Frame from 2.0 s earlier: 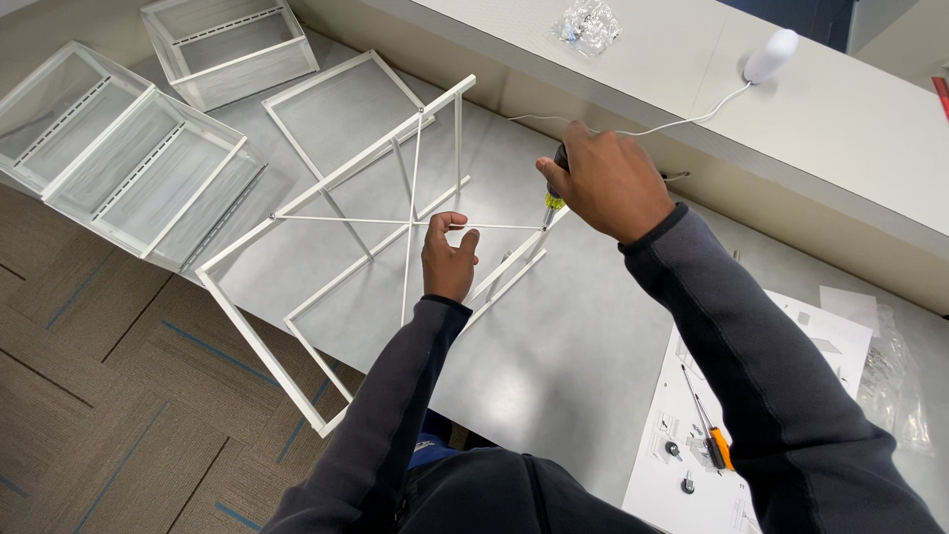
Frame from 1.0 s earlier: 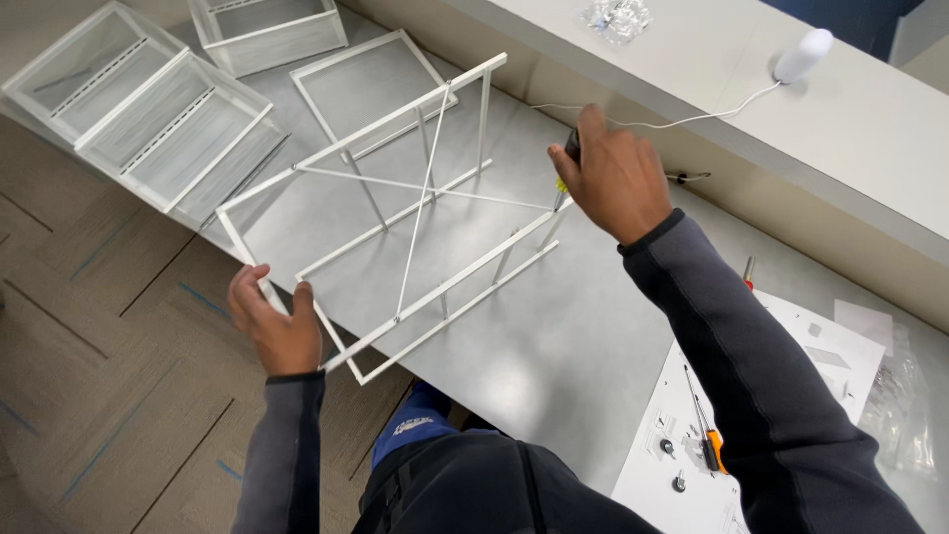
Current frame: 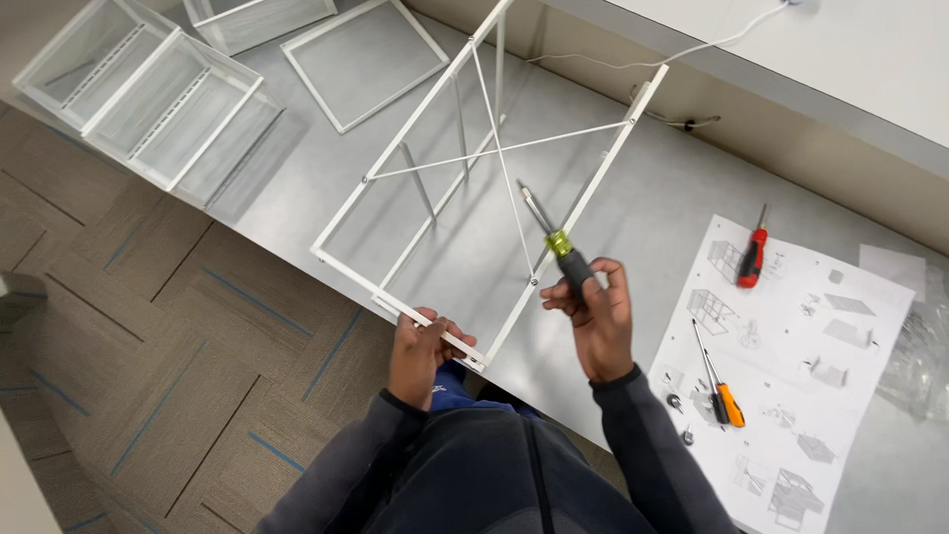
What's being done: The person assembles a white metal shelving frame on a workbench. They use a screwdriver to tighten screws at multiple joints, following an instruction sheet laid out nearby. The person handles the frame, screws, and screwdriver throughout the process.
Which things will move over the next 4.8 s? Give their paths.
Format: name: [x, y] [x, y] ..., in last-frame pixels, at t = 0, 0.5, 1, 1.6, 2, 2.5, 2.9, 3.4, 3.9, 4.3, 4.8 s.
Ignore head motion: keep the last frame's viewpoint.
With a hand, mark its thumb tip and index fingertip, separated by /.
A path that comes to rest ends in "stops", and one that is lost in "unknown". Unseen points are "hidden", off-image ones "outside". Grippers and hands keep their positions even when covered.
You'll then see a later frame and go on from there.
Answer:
white metal shelving frame: [485, 185] [527, 211] [534, 218] [533, 227] [530, 230] stops
black and yellow-green screwdriver: [560, 246] [525, 349] [571, 362] [605, 298] [568, 176] [554, 47] [541, 33] stops
left hand: [437, 320]/[429, 310] [477, 351]/[478, 346] [523, 394]/[518, 409] [538, 214]/[539, 180] [546, 196]/[542, 143] [540, 204]/[549, 153] stops
right hand: [592, 278]/[594, 267] [570, 355]/[567, 336] [618, 384]/[603, 368] [667, 323]/[652, 302] [613, 183]/[619, 164] [562, 45]/[584, 21] [542, 37]/[551, 17] [541, 35]/[552, 11] [540, 36]/[551, 16] [542, 48]/[554, 27] [546, 38]/[560, 16]

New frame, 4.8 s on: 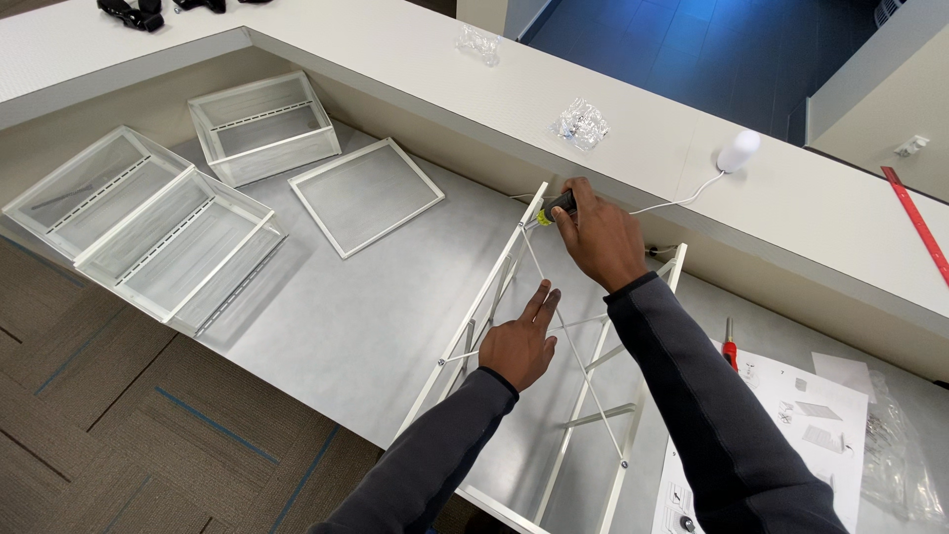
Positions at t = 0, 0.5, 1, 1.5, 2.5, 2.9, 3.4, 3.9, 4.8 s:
black and yellow-green screwdriver: [553, 209] [551, 206] [546, 203] [544, 197] [544, 191] [544, 192] [538, 186] [543, 191] [540, 195]
right hand: [557, 211]/[567, 194] [557, 207]/[564, 189] [559, 207]/[558, 187] [545, 184]/[567, 181] [544, 172]/[559, 159] [540, 174]/[562, 170] [533, 177]/[553, 169] [544, 167]/[575, 180] [534, 172]/[567, 182]

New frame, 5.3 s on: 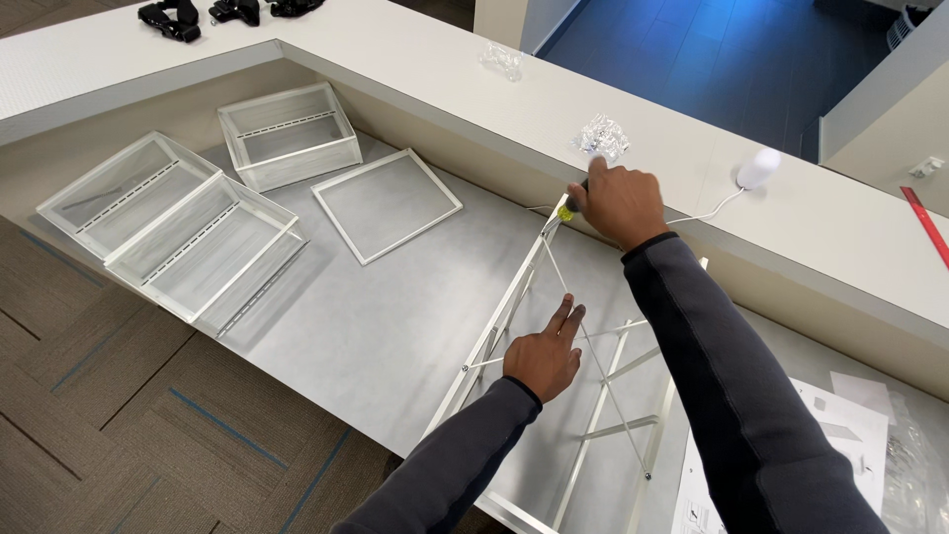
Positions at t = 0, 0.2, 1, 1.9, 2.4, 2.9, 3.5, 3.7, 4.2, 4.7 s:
black and yellow-green screwdriver: [571, 205] [576, 203] [573, 214] [571, 204] [566, 201] [553, 204] [578, 212] [591, 197] [655, 270] [688, 407]
right hand: [577, 189]/[597, 180] [573, 193]/[601, 186] [577, 197]/[599, 201] [577, 196]/[595, 187] [569, 194]/[594, 186] [541, 196]/[569, 196] [577, 202]/[600, 201] [600, 184]/[618, 188] [713, 293]/[693, 290] [685, 456]/[673, 411]

